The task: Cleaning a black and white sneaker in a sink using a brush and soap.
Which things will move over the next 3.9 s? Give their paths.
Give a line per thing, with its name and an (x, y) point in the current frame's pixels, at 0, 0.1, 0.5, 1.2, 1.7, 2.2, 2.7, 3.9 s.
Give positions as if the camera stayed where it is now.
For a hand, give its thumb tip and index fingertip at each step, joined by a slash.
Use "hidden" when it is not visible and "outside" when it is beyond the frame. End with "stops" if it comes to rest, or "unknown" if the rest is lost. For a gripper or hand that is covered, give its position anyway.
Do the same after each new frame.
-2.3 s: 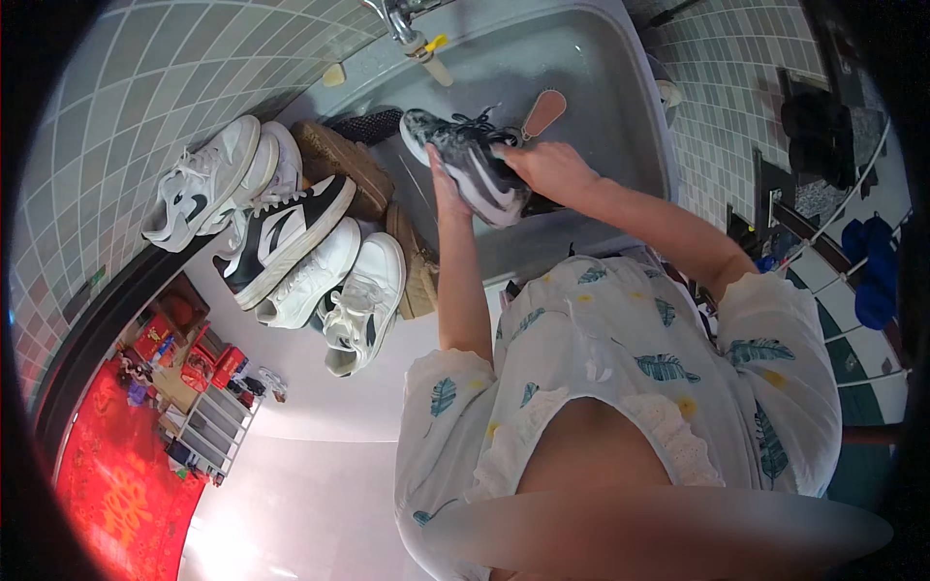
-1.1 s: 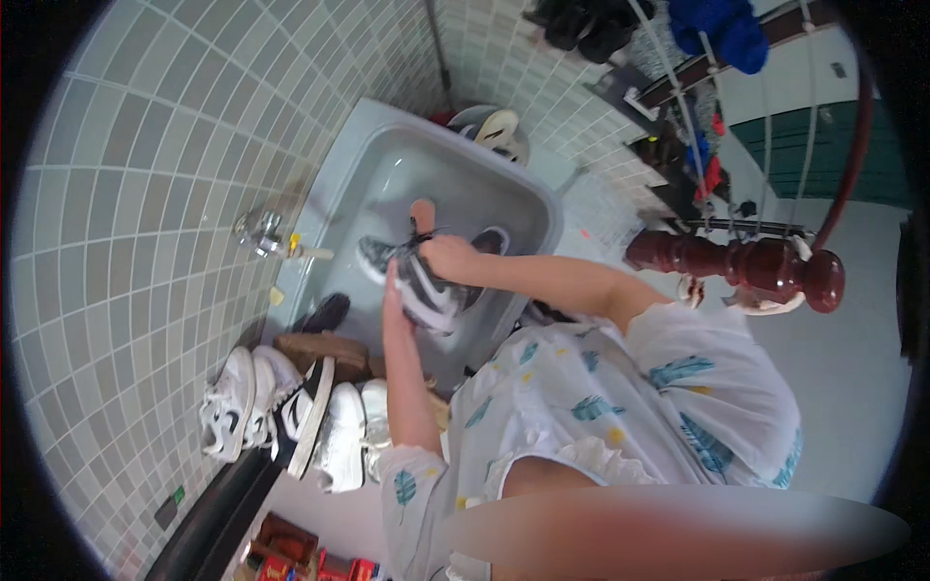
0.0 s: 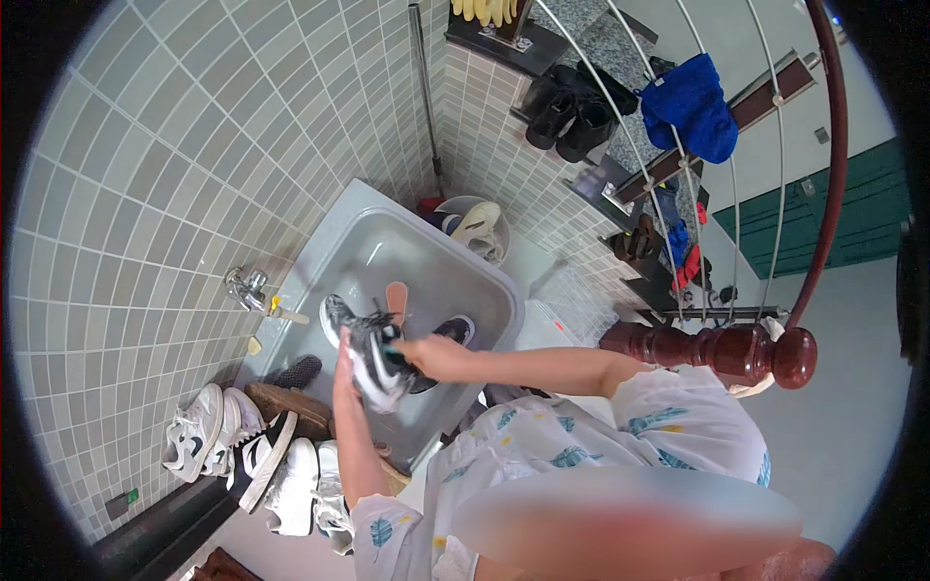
black and white sneaker: (369, 353) (374, 352) (393, 336) (376, 351) (358, 365) (359, 355) (375, 358) (379, 346)
left hand: (344, 325)/(375, 330) (350, 324)/(378, 331) (370, 309)/(391, 318) (356, 330)/(377, 332) (339, 340)/(358, 342) (350, 334)/(360, 339) (362, 327)/(376, 332) (364, 317)/(379, 325)
right hand: (409, 356)/(401, 351) (414, 350)/(407, 348) (406, 313)/(401, 313) (399, 334)/(394, 330) (400, 370)/(393, 366) (395, 360)/(387, 350) (408, 352)/(403, 345) (415, 357)/(412, 356)

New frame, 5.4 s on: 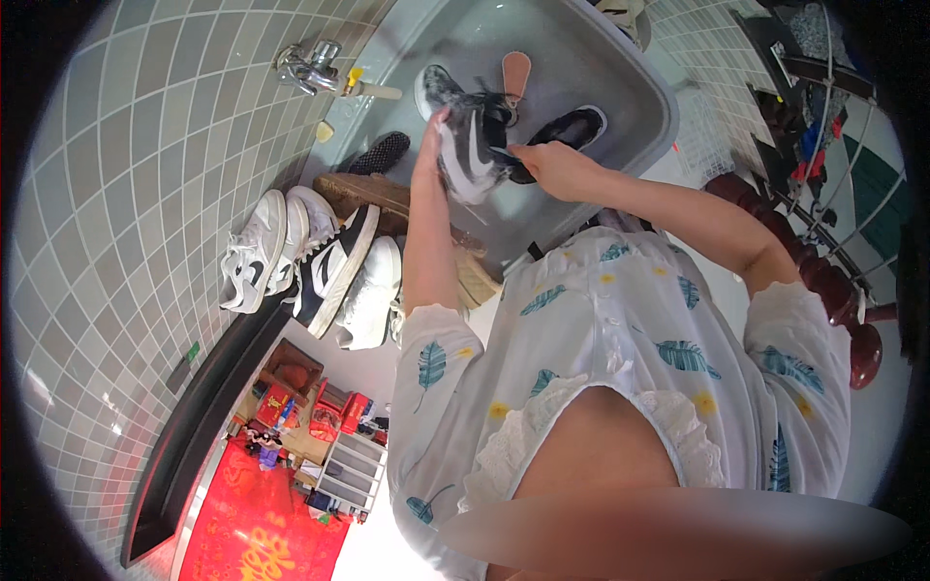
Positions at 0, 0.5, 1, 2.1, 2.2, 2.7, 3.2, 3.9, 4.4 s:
black and white sneaker: (466, 134) (483, 130) (468, 124) (481, 116) (488, 109) (477, 91) (501, 61) (503, 76) (445, 123)
teal long-handled brush: (507, 151) (503, 143) (498, 134) hidden hidden (515, 134) (539, 136) (570, 139) (555, 95)
left hand: (450, 104)/(477, 111) (461, 90)/(488, 101) (435, 88)/(481, 98) (454, 93)/(490, 96) (465, 115)/(495, 108) (454, 130)/(461, 120) (475, 104)/(473, 91) (473, 93)/(461, 85) (428, 152)/(440, 142)
right hand: (529, 162)/(521, 156) (528, 129)/(513, 119) (534, 162)/(511, 139) (526, 117)/(505, 97) (528, 112)/(511, 93) (550, 140)/(527, 130) (519, 102)/(512, 103) (511, 123)/(514, 125) (549, 97)/(553, 82)

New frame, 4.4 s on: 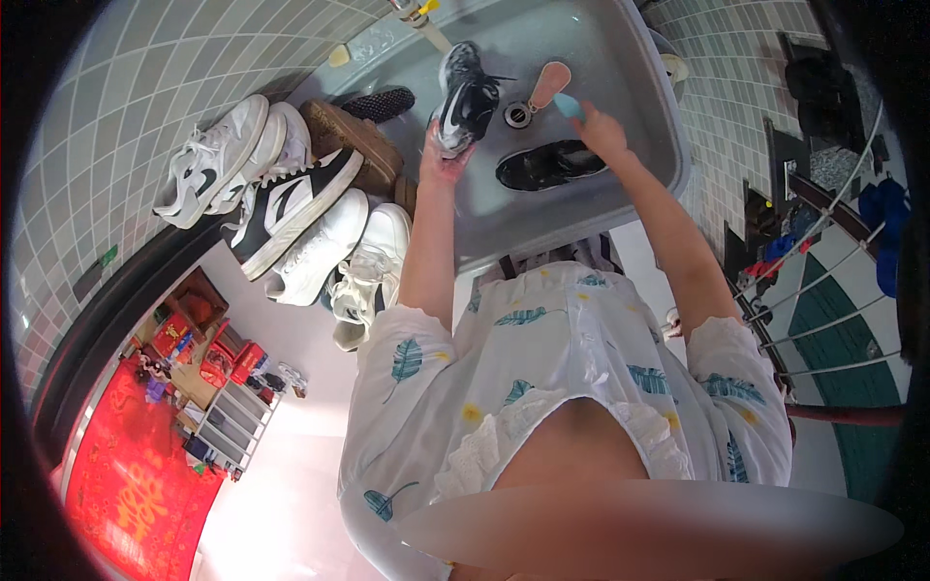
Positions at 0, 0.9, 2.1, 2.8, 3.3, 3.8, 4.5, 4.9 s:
black and white sneaker: (465, 99) (466, 102) (497, 70) (503, 63) (517, 61) (504, 68) stops
teal long-handled brush: (581, 119) (601, 118) stops
pink scrub brush: (549, 84) (513, 157) (499, 115) (504, 101) (511, 99) (505, 107) (551, 114) (547, 110)
left hand: (436, 119)/(450, 115) (443, 137)/(462, 122) (462, 92)/(455, 112) (466, 78)/(450, 103) (482, 78)/(466, 101) (466, 78)/(443, 99) (399, 62)/(400, 56) (428, 6)/(404, 14)
right hand: (575, 119)/(584, 106) (506, 149)/(502, 116) (490, 115)/(497, 101) (489, 94)/(495, 89) (508, 99)/(513, 90) (497, 118)/(501, 105) (573, 134)/(566, 110) (569, 136)/(560, 111)

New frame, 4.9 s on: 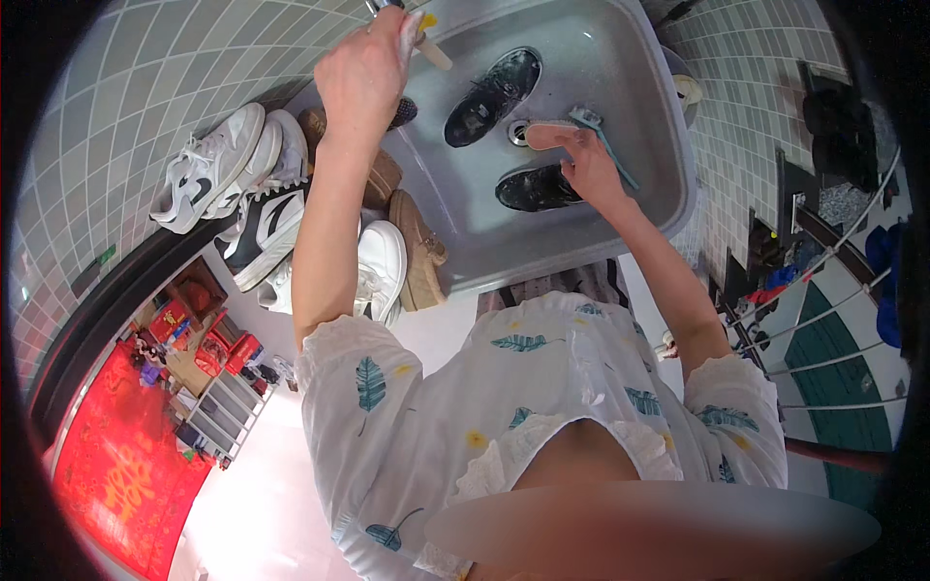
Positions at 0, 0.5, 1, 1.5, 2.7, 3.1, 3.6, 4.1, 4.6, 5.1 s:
black and white sneaker: (493, 96) (493, 96) (493, 96) (493, 96) (493, 96) (493, 96) (493, 96) (493, 96) (504, 79) (478, 91)
pink scrub brush: (552, 137) (552, 137) (552, 137) (552, 137) (552, 137) (552, 137) (552, 137) (552, 137) (551, 138) (496, 71)
left hand: (422, 25)/(397, 32) (419, 72)/(433, 81) (465, 66)/(481, 68) (485, 66)/(496, 66) (499, 61)/(502, 62) (463, 81)/(471, 57) (459, 88)/(466, 84) (440, 56)/(451, 62) (487, 106)/(486, 106) (461, 105)/(469, 103)
right hand: (571, 160)/(563, 134) (360, 2)/outside outside outside (471, 82)/(485, 68) (463, 62)/(453, 59) (445, 62)/(440, 67) (481, 116)/(470, 109) (558, 139)/(554, 122) (489, 95)/(495, 60)

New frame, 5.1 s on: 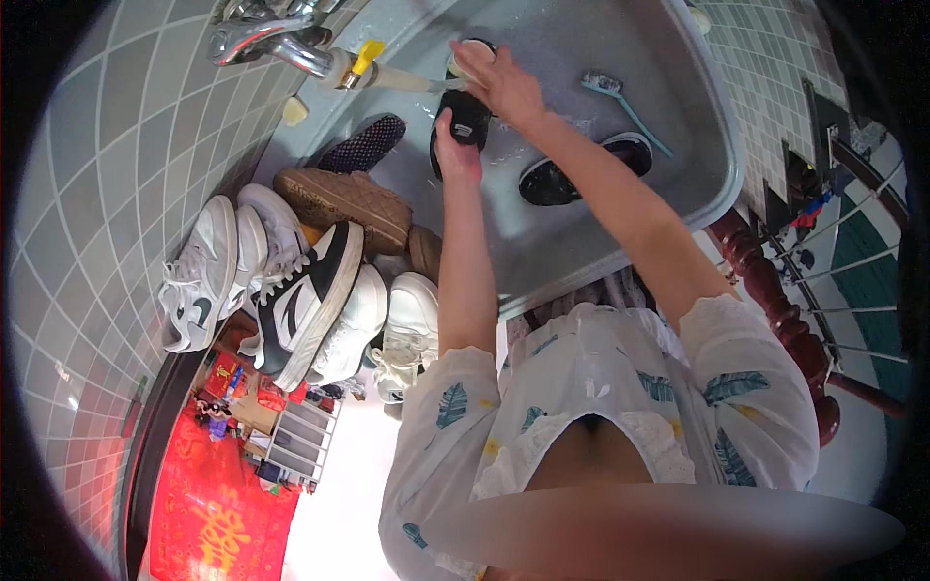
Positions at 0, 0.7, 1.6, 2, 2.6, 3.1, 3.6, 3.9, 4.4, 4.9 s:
black and white sneaker: (462, 110) (450, 105) (461, 98) (467, 97) (457, 107) (465, 102) (463, 105) (473, 102) (469, 89) (459, 116)
pink scrub brush: (472, 64) (477, 60) (485, 126) (483, 121) (471, 80) (489, 113) (487, 60) (492, 52) (454, 123) (453, 86)
left hand: (445, 111)/(453, 104) (433, 116)/(447, 103) (430, 112)/(448, 100) (432, 106)/(456, 95) (433, 106)/(457, 93) (436, 99)/(459, 89) (431, 100)/(457, 87) (441, 94)/(467, 81) (435, 123)/(462, 104) (417, 123)/(455, 104)
right hand: (473, 90)/(466, 47) (467, 85)/(469, 48) (482, 127)/(493, 88) (478, 137)/(487, 98) (477, 97)/(486, 57) (483, 119)/(494, 88) (477, 86)/(493, 48) (487, 83)/(490, 43) (459, 111)/(457, 79) (461, 103)/(437, 83)

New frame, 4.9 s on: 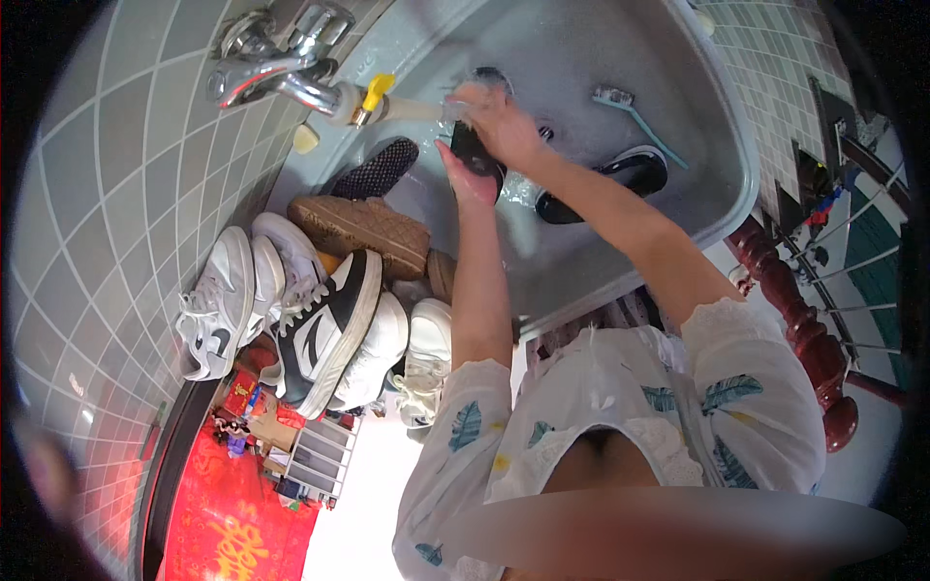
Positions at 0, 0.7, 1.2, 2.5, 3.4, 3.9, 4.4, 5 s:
black and white sneaker: (478, 137) (484, 135) (482, 137) (475, 136) (474, 132) (459, 148) (463, 144) (487, 158)
pink scrub brush: (471, 105) (479, 100) (487, 87) (464, 142) (452, 148) (461, 97) (445, 160) (472, 113)
left hand: (435, 141)/(471, 121) (448, 128)/(477, 110) (476, 136)/(484, 132) (515, 133)/(490, 108) (495, 141)/(480, 123) (480, 151)/(464, 132) (496, 148)/(477, 128) (492, 165)/(443, 154)
right hand: (479, 120)/(453, 101) (484, 121)/(458, 101) (496, 108)/(482, 69) (481, 164)/(458, 133) (456, 139)/(435, 128) (464, 118)/(435, 99) (460, 139)/(447, 117) (482, 127)/(454, 100)

